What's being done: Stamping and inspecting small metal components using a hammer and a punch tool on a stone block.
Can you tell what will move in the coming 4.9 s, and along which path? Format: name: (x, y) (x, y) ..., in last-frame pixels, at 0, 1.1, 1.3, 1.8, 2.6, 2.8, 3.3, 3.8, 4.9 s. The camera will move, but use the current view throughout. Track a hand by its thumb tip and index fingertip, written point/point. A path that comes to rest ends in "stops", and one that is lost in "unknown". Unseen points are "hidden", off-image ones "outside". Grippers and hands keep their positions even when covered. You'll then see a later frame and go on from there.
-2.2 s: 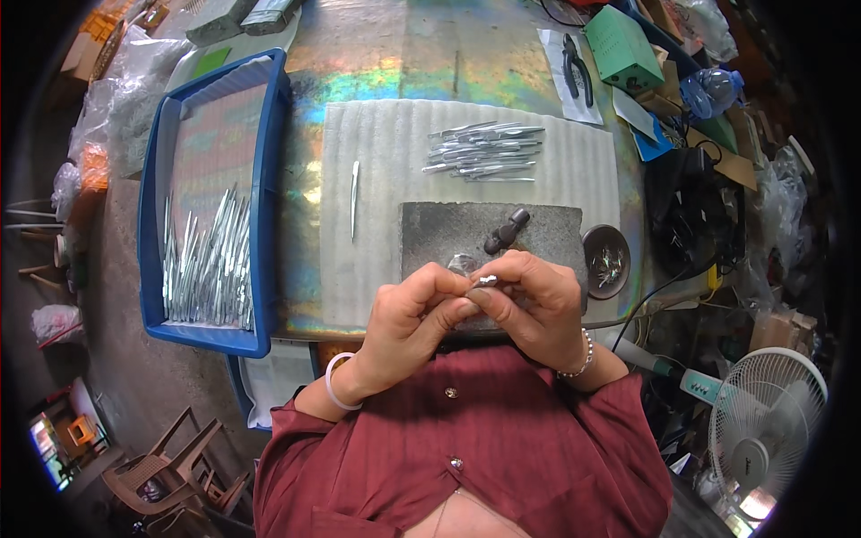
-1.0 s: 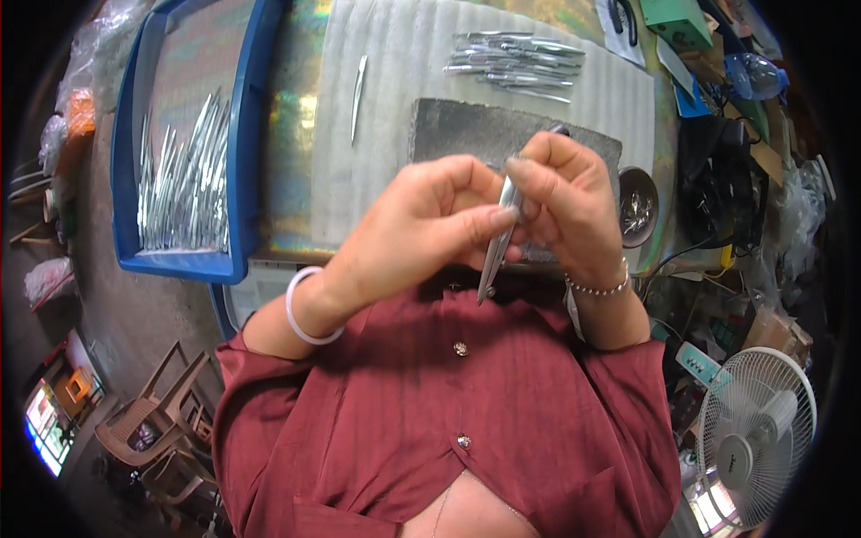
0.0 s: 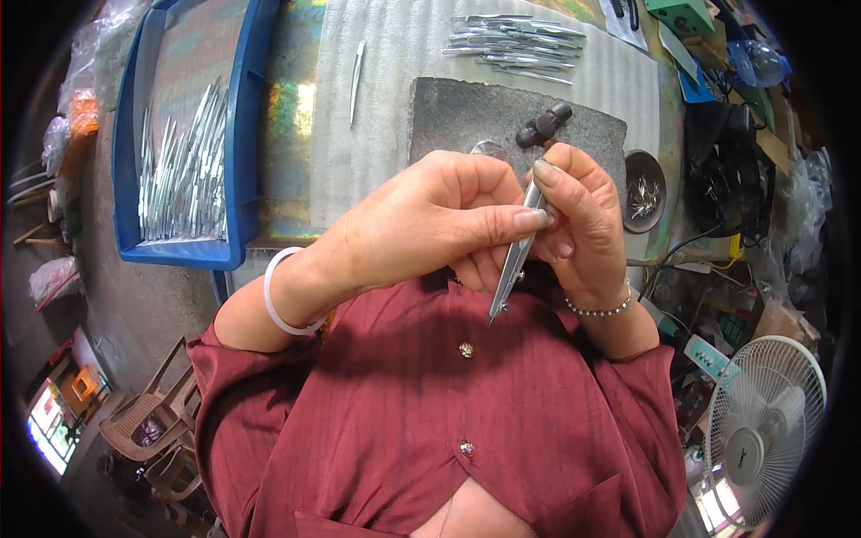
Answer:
tapered silver metal piece: (517, 249) (547, 250) (544, 246) (535, 231) (528, 218) (520, 234) (502, 253) (508, 242) (493, 180)
silver compass leg with screw: (523, 249) (547, 254) (544, 251) (537, 236) (532, 225) (528, 240) (515, 252) (517, 243) (617, 78)
left hand: (534, 214)/(520, 229) (584, 225)/(549, 235) (577, 226)/(550, 235) (570, 202)/(547, 217) (557, 189)/(537, 200) (550, 211)/(523, 215) (536, 228)/(504, 234) (543, 214)/(510, 218) (446, 158)/(452, 162)
right hand: (549, 164)/(553, 193) (597, 182)/(587, 201) (596, 184)/(579, 193) (579, 168)/(570, 186) (579, 161)/(568, 178) (576, 173)/(561, 181) (556, 182)/(542, 194) (561, 170)/(548, 185) (513, 199)/(516, 169)

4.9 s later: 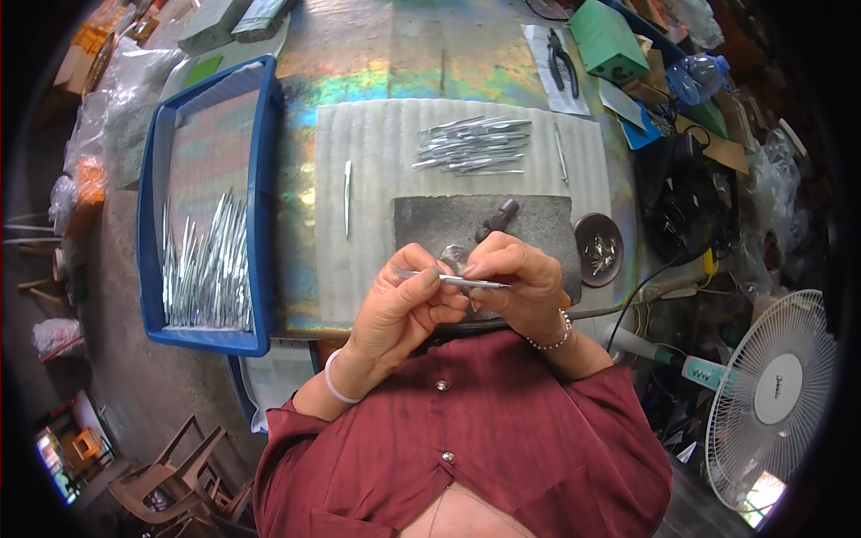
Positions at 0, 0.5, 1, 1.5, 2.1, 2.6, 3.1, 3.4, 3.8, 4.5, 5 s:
tapered silver metal piece: (455, 280) (458, 321) (512, 304) (545, 284) (538, 283) (534, 285) (530, 282) (525, 282) (513, 294) (494, 302) (417, 260)
left hand: (420, 268)/(425, 269) (459, 335)/(451, 332) (510, 311)/(497, 316) (539, 291)/(530, 298) (534, 291)/(527, 297) (538, 298)/(523, 295) (528, 290)/(525, 293) (523, 294)/(526, 293) (521, 309)/(499, 305) (498, 307)/(492, 314) (402, 266)/(410, 255)
right hand: (469, 292)/(469, 271) (464, 307)/(462, 303) (513, 275)/(510, 275) (547, 255)/(545, 265) (541, 254)/(538, 263) (542, 254)/(529, 259) (533, 252)/(528, 259) (528, 255)/(524, 262) (522, 260)/(510, 265) (493, 270)/(501, 276) (472, 268)/(471, 258)

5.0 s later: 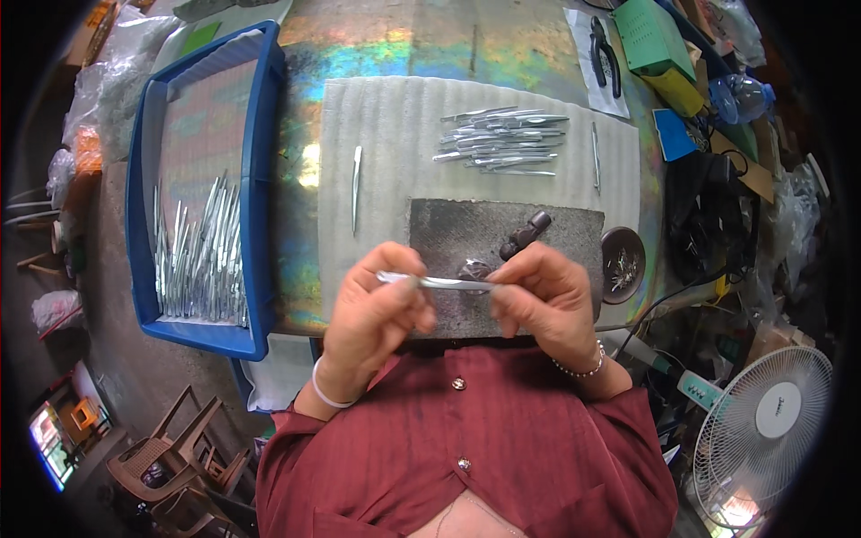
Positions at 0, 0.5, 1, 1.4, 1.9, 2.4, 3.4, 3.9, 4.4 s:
ball-peen hammer with wooden handle: (530, 239) (530, 239) (530, 239) (538, 261) (612, 257) (624, 247) (651, 275) (566, 294) (590, 287)
tapered silver metal piece: (437, 282) (347, 203) (350, 163) (350, 170) (351, 180) (351, 190) stops
tapered silver metal piece: hidden hidden hidden hidden (467, 96) (432, 250) (435, 278) (523, 307) (477, 270)
left hand: (417, 283)/(427, 270) (350, 161)/(341, 154) (367, 166)/(351, 145) (437, 113)/(435, 98) (437, 104)/(428, 99) (406, 263)/(419, 258) (465, 299)/(472, 286) (527, 318)/(546, 301) (499, 290)/(512, 283)
right hand: (498, 294)/(496, 280) outside (549, 342)/(554, 320) (544, 285)/(549, 245) (609, 270)/(611, 252) (623, 258)/(630, 255) (639, 277)/(632, 288) (548, 311)/(540, 317) (545, 294)/(545, 290)

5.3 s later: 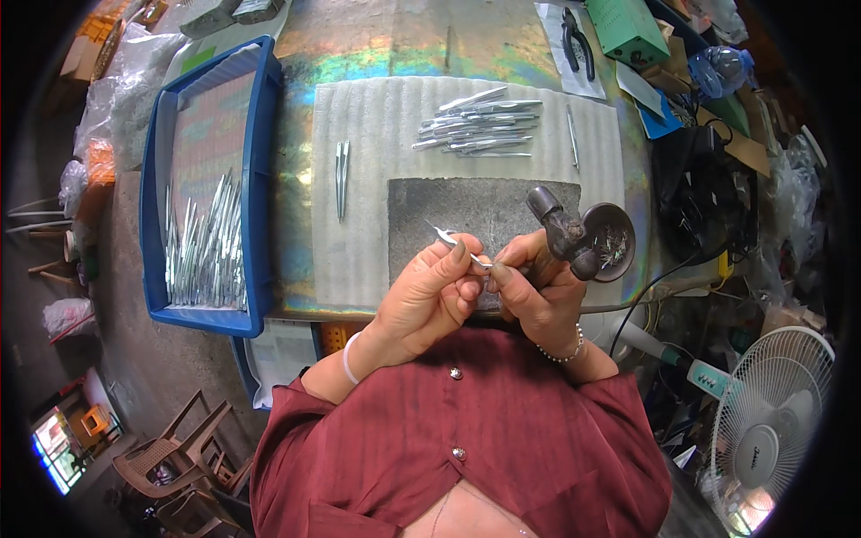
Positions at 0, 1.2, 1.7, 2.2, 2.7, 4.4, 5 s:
ball-peen hammer with wooden handle: (554, 256) (543, 236) (536, 248) (536, 250) (526, 260) (533, 355) (513, 248)
tapered silver metal piece: (461, 250) (406, 241) (402, 241) (407, 251) (459, 275) (472, 263) (377, 236)
tiny steel pin: (490, 266) (455, 259) (450, 255) (453, 257) hidden hidden (434, 268)
left hand: (450, 242)/(471, 246) (399, 234)/(420, 238) (434, 248)/(439, 247) (436, 254)/(441, 252) (439, 269)/(459, 255) (451, 266)/(464, 260) (382, 234)/(404, 240)
right hand: (495, 271)/(500, 260) (517, 257)/(524, 215) (513, 264)/(518, 231) (510, 270)/(515, 239) (505, 286)/(504, 241) (578, 371)/(560, 329) (537, 270)/(533, 229)

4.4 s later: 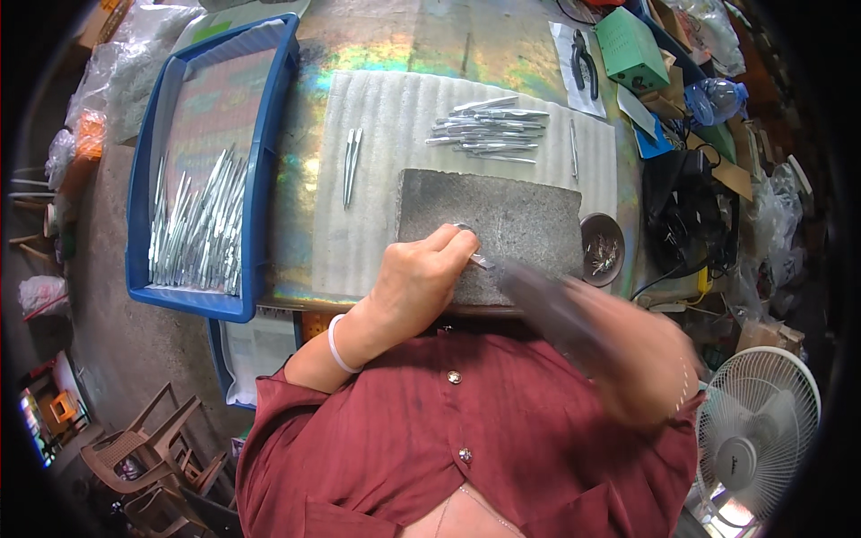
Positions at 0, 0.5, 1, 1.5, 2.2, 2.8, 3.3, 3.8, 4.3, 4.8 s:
ball-peen hammer with wooden handle: (565, 320) (523, 241) (499, 218) stops
silver compass leg with screw: (573, 151) (573, 151) (573, 151) (577, 193) (497, 253) (482, 298) (491, 291) (494, 284) (560, 209) (571, 150)
tapered silver metal piece: (475, 257) (391, 222) (391, 247) (428, 240) (485, 262) (477, 298) (484, 290) (489, 282) (480, 245) (432, 236)
tiny steel pin: hidden (447, 256) hidden hidden hidden hidden hidden hidden hidden (491, 245)
left hand: (454, 260)/(468, 253) (397, 221)/(417, 227) (417, 264)/(418, 233) (434, 272)/(448, 248) (476, 287)/(485, 260) (484, 282)/(478, 292) (499, 258)/(491, 276) (510, 255)/(494, 273) (477, 241)/(478, 243) (406, 230)/(408, 223)
right hand: (583, 354)/(568, 312) (534, 266)/(532, 226) (568, 146)/(575, 131) (583, 163)/(571, 166) (483, 266)/(491, 250) (484, 240)/(493, 255) (497, 222)/(505, 243) (511, 219)/(515, 239) (572, 155)/(570, 174) (515, 218)/(507, 180)

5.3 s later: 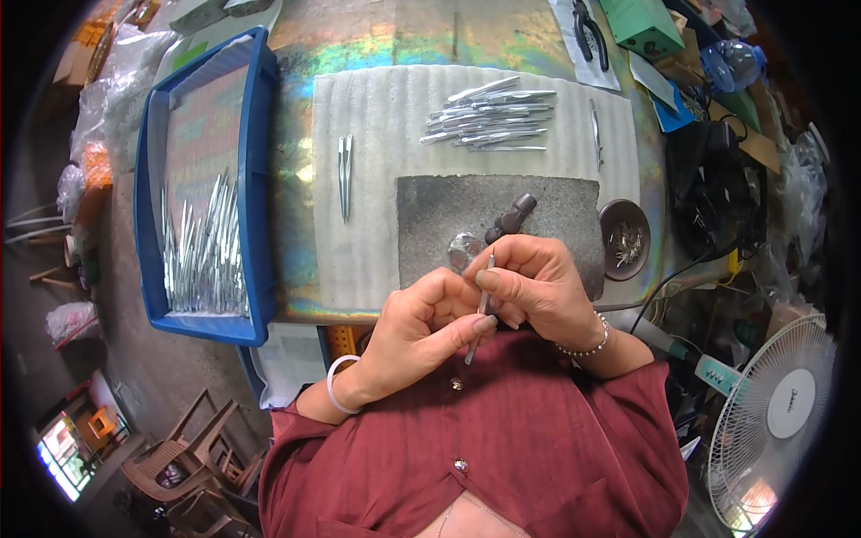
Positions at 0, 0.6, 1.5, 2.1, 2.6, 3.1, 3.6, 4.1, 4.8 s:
ball-peen hammer with wooden handle: (515, 225) (515, 225) (515, 225) (515, 225) (515, 225) (515, 225) (529, 243) (532, 253) (656, 221)
tapered silver metal piece: (482, 307) (484, 301) (486, 307) (479, 314) (460, 301) (311, 198) (341, 176) (347, 178) (361, 184)
left hand: (480, 320)/(473, 310) (493, 303)/(488, 292) (496, 315)/(480, 299) (478, 318)/(481, 309) (445, 307)/(454, 294) (313, 175)/(310, 170) (346, 157)/(335, 141) (467, 97)/(455, 89) (438, 77)/(430, 73)
right hand: (484, 276)/(476, 276) (497, 262)/(493, 263) (500, 263)/(490, 266) (471, 274)/(490, 277) (460, 262)/(472, 266) (493, 287)/(489, 251) (538, 262)/(539, 227) (543, 278)/(538, 239) (644, 224)/(644, 211)

